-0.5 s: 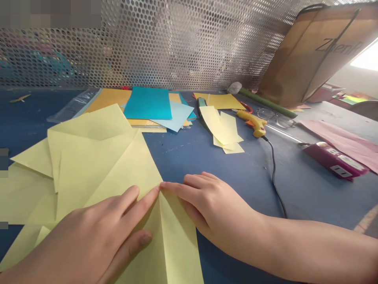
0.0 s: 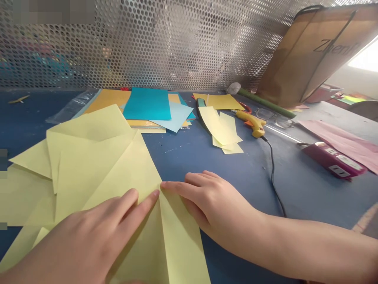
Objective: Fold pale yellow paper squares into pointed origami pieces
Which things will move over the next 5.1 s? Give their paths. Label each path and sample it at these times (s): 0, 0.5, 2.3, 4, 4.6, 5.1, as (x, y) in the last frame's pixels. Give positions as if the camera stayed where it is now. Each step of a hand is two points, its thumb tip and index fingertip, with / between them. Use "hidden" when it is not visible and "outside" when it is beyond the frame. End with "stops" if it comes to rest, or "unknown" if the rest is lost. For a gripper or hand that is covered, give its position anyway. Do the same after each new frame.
pale yellow creased paper sheet: (142, 248) (143, 231) (141, 231) (141, 229) (139, 223) (139, 221)
left hand: (145, 279)/(156, 197) (147, 251)/(151, 185) outside/(149, 195) unknown
right hand: (186, 190)/(161, 190) (178, 183)/(160, 173) (175, 181)/(167, 181) (181, 181)/(167, 169) (177, 184)/(166, 165) (181, 181)/(166, 169)

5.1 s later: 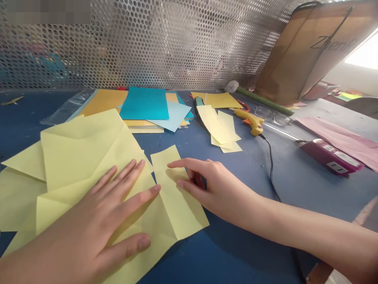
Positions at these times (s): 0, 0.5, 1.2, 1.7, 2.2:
pale yellow creased paper sheet: (137, 222) (137, 231) (137, 239) (137, 243) (140, 245)
right hand: (180, 181)/(164, 170) (183, 184)/(166, 170) (180, 191)/(166, 171) (181, 200)/(167, 179) (183, 206)/(169, 179)

